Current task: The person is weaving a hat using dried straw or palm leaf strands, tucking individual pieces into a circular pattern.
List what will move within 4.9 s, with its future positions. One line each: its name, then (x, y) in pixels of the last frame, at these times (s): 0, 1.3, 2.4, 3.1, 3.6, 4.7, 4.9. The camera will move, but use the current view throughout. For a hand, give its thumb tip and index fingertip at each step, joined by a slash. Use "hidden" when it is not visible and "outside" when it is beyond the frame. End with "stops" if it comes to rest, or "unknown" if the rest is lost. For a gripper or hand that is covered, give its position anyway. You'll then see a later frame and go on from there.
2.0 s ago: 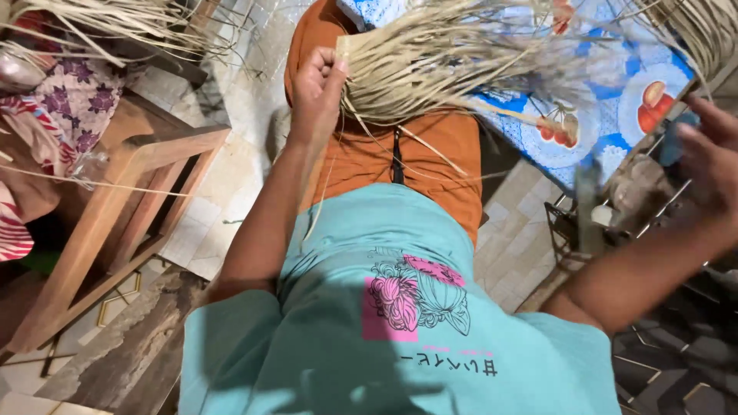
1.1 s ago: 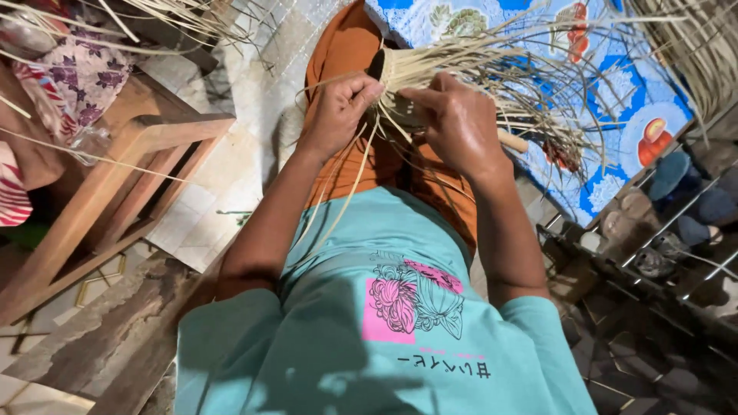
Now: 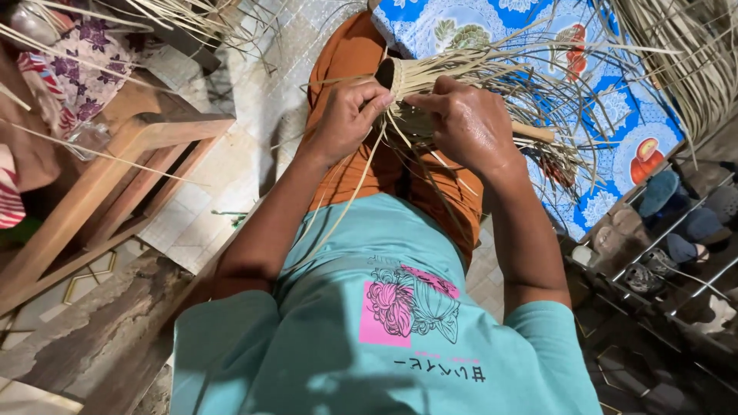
partly woven straw hat: (431, 81) (416, 88) (434, 108) (426, 103) (428, 103) (412, 98) (410, 87)
wooden-handled weaving tool: (525, 131) (507, 88) (467, 98) (488, 90) (505, 83) (496, 81) (493, 77)
left hand: (391, 100)/(386, 109) (395, 115)/(393, 122) (393, 137)/(391, 137) (354, 116)/(349, 119) (407, 105)/(406, 103) (381, 114)/(386, 108) (391, 109)/(390, 113)
right hand: (443, 115)/(411, 97) (423, 98)/(415, 93) outside/(604, 18) (450, 97)/(451, 95) (419, 106)/(420, 107) (402, 103)/(417, 106) (401, 102)/(412, 104)

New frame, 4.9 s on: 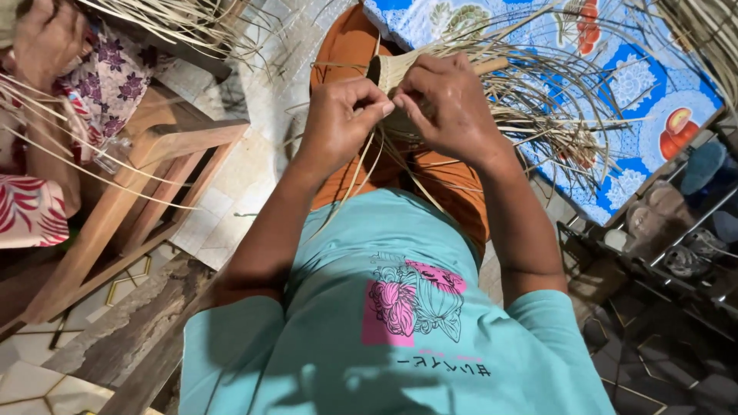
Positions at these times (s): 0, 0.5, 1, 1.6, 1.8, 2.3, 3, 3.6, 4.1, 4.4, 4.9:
partly woven straw hat: (406, 83) (412, 96) (407, 100) (415, 94) (415, 90) (414, 90) (412, 97) (432, 98) (445, 100) (439, 97) (430, 93)
wooden-handled weaving tool: (489, 66) (498, 63) (498, 81) (508, 83) (510, 85) (513, 87) (579, 95) (664, 104) (621, 133) (575, 133) hidden
left hand: (388, 107)/(388, 112) (365, 109)/(361, 104) (376, 121)/(370, 122) (374, 121)/(369, 119) (375, 122)/(372, 120) (374, 121)/(374, 121) (371, 109)/(368, 110) (391, 111)/(381, 106) (406, 119)/(403, 117) (398, 117)/(397, 114) (385, 116)/(381, 109)
right hand: (399, 99)/(410, 100) (432, 93)/(426, 90) (432, 106)/(421, 97) (430, 108)/(404, 105) (430, 110)/(404, 106) (437, 109)/(402, 108) (434, 112)/(419, 93) (565, 37)/(571, 24) (605, 87)/(579, 74) (559, 137)/(555, 124) (623, 130)/(610, 119)

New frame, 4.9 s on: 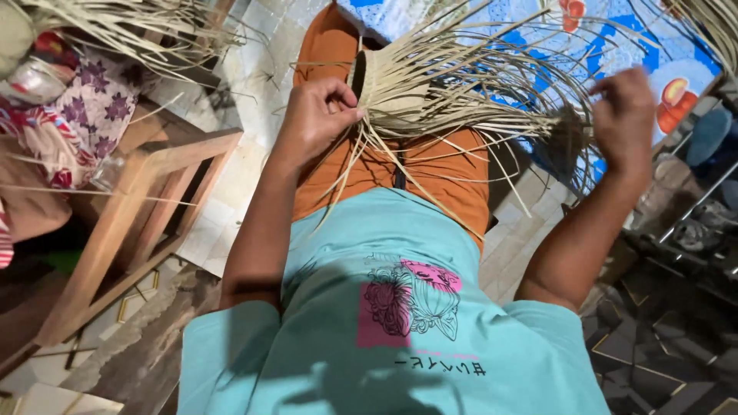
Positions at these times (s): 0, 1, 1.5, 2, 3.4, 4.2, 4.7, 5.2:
partly woven straw hat: (404, 88) (392, 74) (404, 91) (408, 93) (409, 99) (409, 93) (409, 88) (403, 83)
left hand: (361, 115)/(356, 109) (358, 111)/(353, 113) (362, 112)/(357, 115) (365, 119)/(369, 117) (370, 116)/(365, 123) (370, 117)/(372, 121) (376, 126)/(373, 131) (370, 118)/(369, 124)
right hand: (609, 105)/(595, 95) (392, 98)/(395, 95) (541, 34)/(559, 46) (532, 82)/(565, 56) (525, 51)/(525, 56) (425, 107)/(428, 105) (399, 112)/(403, 116) (400, 106)/(405, 96)

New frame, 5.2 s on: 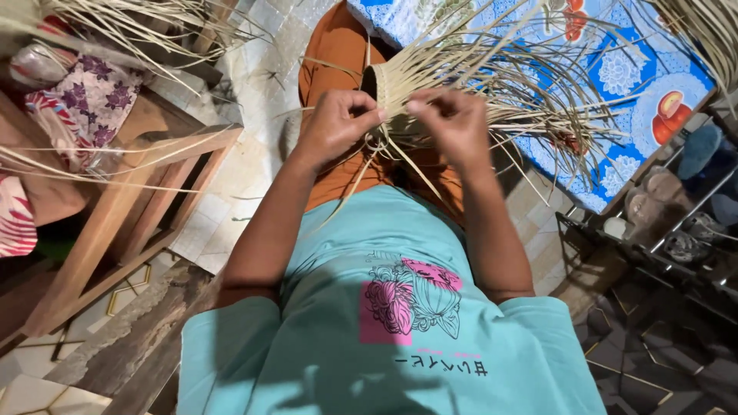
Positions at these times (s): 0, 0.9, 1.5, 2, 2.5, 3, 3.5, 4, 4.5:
partly woven straw hat: (415, 83) (419, 84) (413, 87) (415, 84) (417, 88) (404, 77) (400, 75) (400, 74) (395, 79)
wooden-handled weaving tool: hidden hidden hidden hidden hidden (506, 106) (507, 92) (511, 107) (495, 75)
left hand: (380, 117)/(378, 123) (382, 114)/(382, 120) (382, 112)/(383, 117) (387, 116)/(384, 116) (376, 97)/(374, 107) (369, 89)/(372, 104) (365, 99)/(369, 104) stops
right hand: (410, 107)/(416, 96) (391, 111)/(402, 112) (416, 93)/(422, 103) (422, 90)/(426, 98) (517, 77)/(513, 103) (408, 105)/(391, 104) (415, 102)/(389, 95) (418, 105)/(390, 96) (406, 103)/(385, 99)

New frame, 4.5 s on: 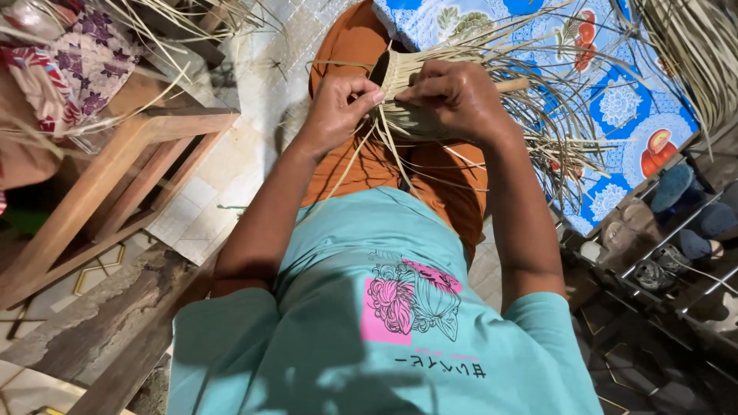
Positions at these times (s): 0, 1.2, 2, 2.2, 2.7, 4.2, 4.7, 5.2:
partly woven straw hat: (413, 78) (420, 71) (427, 73) (426, 72) (422, 82) (413, 85) stops
wooden-handled weaving tool: (507, 86) (497, 84) (490, 92) (491, 85) hidden (497, 93) stops
left hand: (382, 98)/(385, 102) (387, 112)/(389, 111) (390, 116)/(388, 114) (395, 122)/(392, 119) (392, 118)/(395, 102) (369, 114)/(367, 112) stops
right hand: (419, 104)/(400, 96) (400, 89)/(390, 89) (404, 117)/(402, 119) (407, 119)/(406, 122) (418, 108)/(421, 110) (410, 105)/(411, 100) (427, 107)/(399, 100) (428, 111)/(397, 101)

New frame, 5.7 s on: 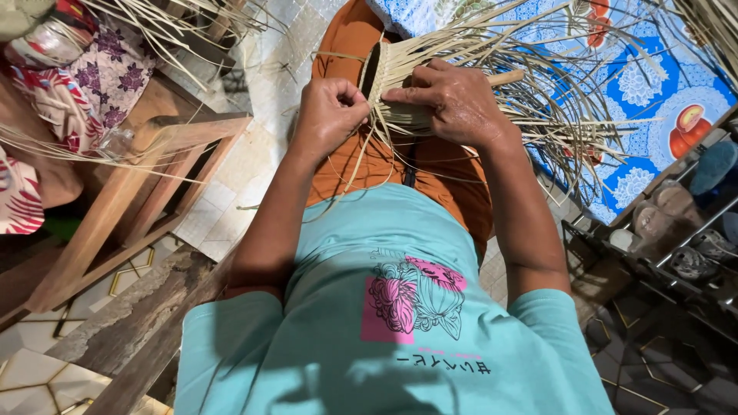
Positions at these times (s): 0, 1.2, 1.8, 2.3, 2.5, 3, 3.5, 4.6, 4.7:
partly woven straw hat: (406, 78) (412, 68) (423, 72) (426, 70) (427, 72) (430, 84) stops
wooden-handled weaving tool: (503, 78) hidden hidden hidden hidden (605, 139) (540, 135) (544, 112) (556, 115)
left hand: (364, 109)/(365, 111) (374, 103)/(369, 107) (369, 113)/(365, 110) (382, 107)/(383, 97) (383, 106)/(384, 103) (386, 97)/(382, 103) (389, 99)/(384, 105) stops
right hand: (424, 103)/(392, 97) (416, 99)/(409, 85) (406, 112)/(408, 106) (399, 113)/(402, 107) (393, 117)/(399, 111) (564, 70)/(559, 71) (458, 99)/(460, 94) (469, 93)/(459, 92) (472, 89)/(461, 85)

